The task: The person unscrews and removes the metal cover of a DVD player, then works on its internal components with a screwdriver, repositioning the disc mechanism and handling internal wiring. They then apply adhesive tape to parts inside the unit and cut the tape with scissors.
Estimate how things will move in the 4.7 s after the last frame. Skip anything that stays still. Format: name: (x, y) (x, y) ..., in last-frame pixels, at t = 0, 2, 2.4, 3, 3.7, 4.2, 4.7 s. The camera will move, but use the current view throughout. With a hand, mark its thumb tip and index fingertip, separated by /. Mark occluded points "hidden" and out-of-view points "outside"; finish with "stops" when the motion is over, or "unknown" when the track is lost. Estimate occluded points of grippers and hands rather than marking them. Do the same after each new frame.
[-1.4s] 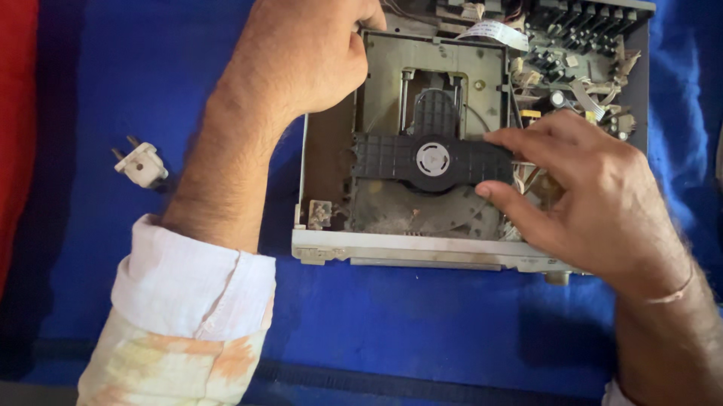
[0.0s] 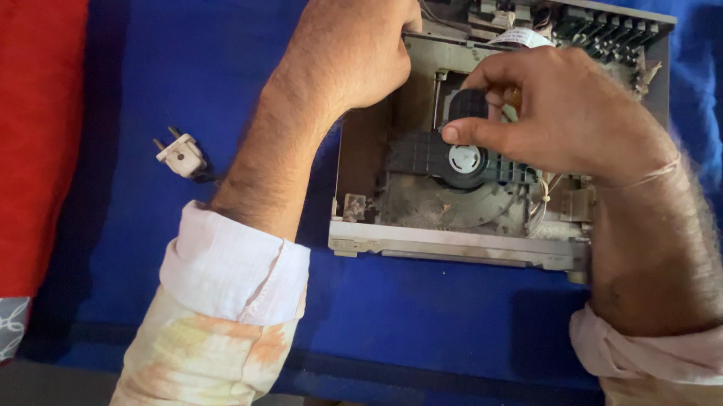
yellow-handled screwdriver: hidden (671, 163) (658, 152) (636, 136) (650, 136) (640, 140) (645, 163)
left hand: (393, 44)/(413, 28) (446, 74)/(443, 48) (481, 197)/(498, 130) (488, 191)/(494, 143) (485, 190)/(490, 145) (487, 188)/(487, 146) (443, 180)/(459, 111)
right hand: (456, 137)/(480, 95) (694, 103)/(674, 88) unknown

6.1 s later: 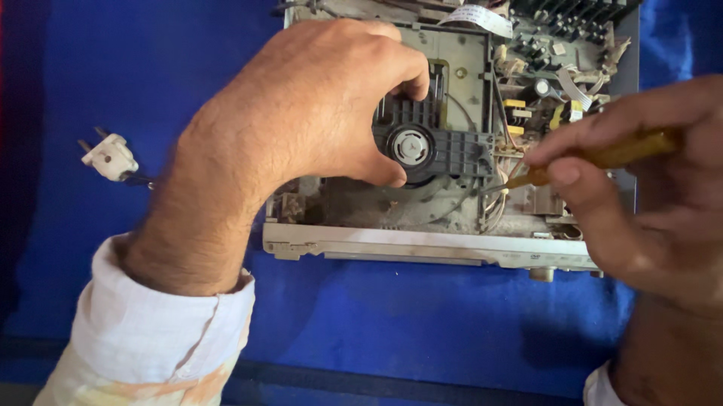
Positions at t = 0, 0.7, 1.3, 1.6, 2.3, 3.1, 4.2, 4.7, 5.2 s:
yellow-handled screwdriver: (582, 162) (590, 172) (571, 128) (579, 117) (595, 78) (552, 50) (556, 14) (548, 19) (536, 27)
left hand: (392, 175)/(409, 92) (385, 169)/(398, 83) (390, 172)/(407, 86) (390, 178)/(390, 101) (392, 179)/(396, 75) (390, 180)/(397, 87) (359, 60)/(353, 15) (358, 63)/(355, 16) outside
right hand: (565, 169)/(599, 128) (570, 162)/(617, 136) (554, 132)/(615, 87) (572, 110)/(634, 62) (604, 95)/(652, 50) (560, 40)/(585, 24) (573, 15)/outside (558, 6)/outside (528, 26)/outside

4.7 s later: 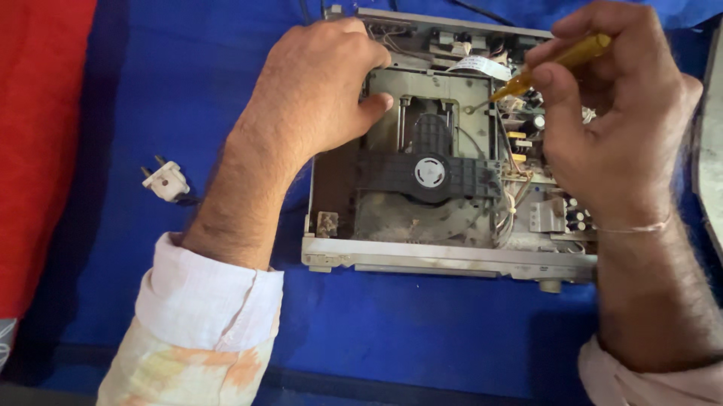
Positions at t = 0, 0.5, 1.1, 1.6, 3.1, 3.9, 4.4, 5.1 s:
yellow-handled screwdriver: (542, 72) (533, 77) (560, 65) hidden (700, 96) (651, 152) stops
roll of clear adhesive tape: hidden hidden hidden hidden outside (600, 72) (526, 68) (514, 91)
disc drive mechanism with black clamp: (429, 158) (424, 142) stops
left hand: (382, 102)/(379, 65) outside (213, 256)/(149, 192) (209, 241)/(201, 230) outside (585, 149)/(603, 52) (529, 148)/(539, 47) (536, 167)/(596, 58)
right hand: (549, 61)/(565, 41) (526, 75)/(549, 46) (549, 61)/(547, 58) outside (669, 101)/(662, 81) (643, 111)/(690, 29) (547, 114)/(592, 37) (582, 92)/(589, 72)

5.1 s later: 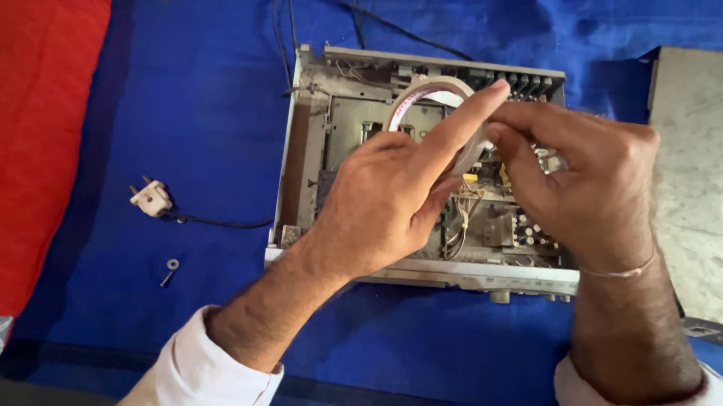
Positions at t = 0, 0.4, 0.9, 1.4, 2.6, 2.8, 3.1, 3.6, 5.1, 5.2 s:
roll of clear adhesive tape: (438, 122) (438, 134) (439, 143) (444, 138) (420, 148) (423, 125) (504, 198) (456, 127) (441, 159) (440, 161)
left hand: (467, 187)/(481, 99) (464, 195)/(498, 111) (467, 199)/(504, 136) (462, 199)/(504, 148) (452, 179)/(465, 150) (465, 181)/(460, 162) (505, 139)/(489, 125) (452, 48)/(453, 47) (398, 65)/(403, 44) (396, 64)/(402, 43)
right hand: (498, 122)/(500, 106) (497, 142)/(501, 124) (498, 134)/(500, 122) (514, 150)/(512, 129) (521, 160)/(525, 150) (520, 150)/(523, 142) (555, 143)/(562, 121) (440, 200)/(439, 178) (446, 223)/(457, 222) (447, 224)/(457, 223)

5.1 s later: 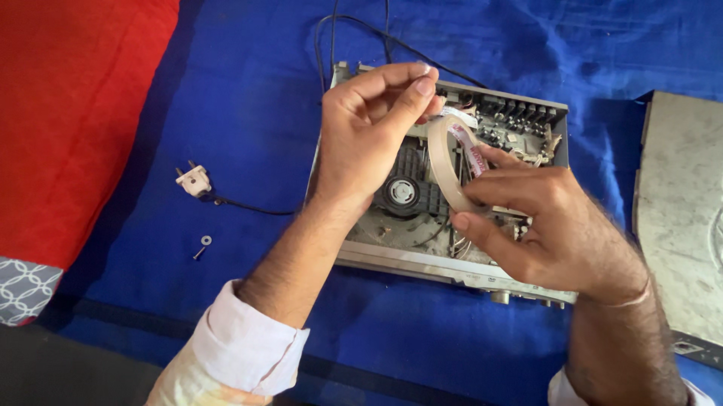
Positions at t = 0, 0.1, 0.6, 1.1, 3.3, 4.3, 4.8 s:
roll of clear adhesive tape: (458, 165) (457, 167) (453, 171) (486, 164) (347, 167) (20, 64) (162, 79)
red-handled scissors: hidden hidden hidden hidden hidden outside (496, 78)
left hand: (427, 85)/(433, 69) (426, 84)/(432, 68) (410, 76)/(417, 71) (399, 68)/(403, 56) outside/(206, 28) outside outside
right hand: (459, 220)/(467, 221) (459, 220)/(467, 221) (457, 224)/(457, 216) (498, 206)/(496, 195) (543, 189)/(566, 156) outside outside/(527, 3)

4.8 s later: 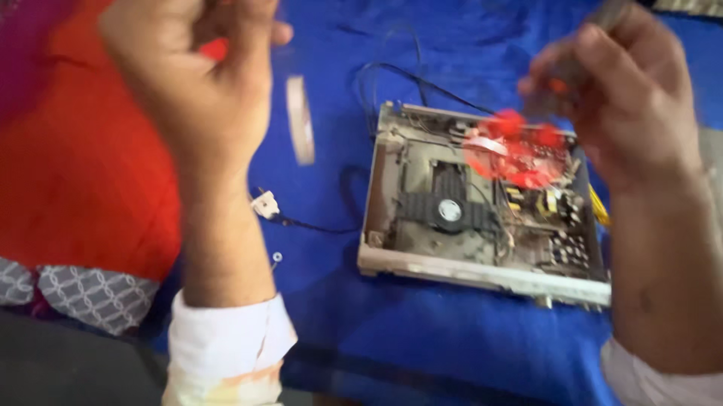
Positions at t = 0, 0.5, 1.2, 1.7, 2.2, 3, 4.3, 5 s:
roll of clear adhesive tape: (299, 120) (477, 206) (479, 213) (484, 188) (501, 226) (484, 224) (425, 216) (425, 216)
red-handled scissors: (542, 113) (524, 322) (556, 355) (616, 389) (621, 244) (576, 221) (653, 186) (653, 186)
strip of clear tape: hidden hidden hidden hidden hidden hidden (593, 167) (521, 208)
left hand: outside/(263, 3) (522, 16)/(478, 49) (573, 70)/(556, 83) (589, 86)/(563, 104) (647, 97)/(645, 83) (645, 102)/(648, 91) (618, 131)/(600, 129) (505, 192)/(498, 182)
right hand: (577, 42)/(567, 58) (513, 329)/(525, 307) (579, 397)/(591, 349) outside/(618, 375) (632, 321)/(629, 223) (600, 255)/(589, 204) (584, 187)/(569, 190) (549, 225)/(535, 218)

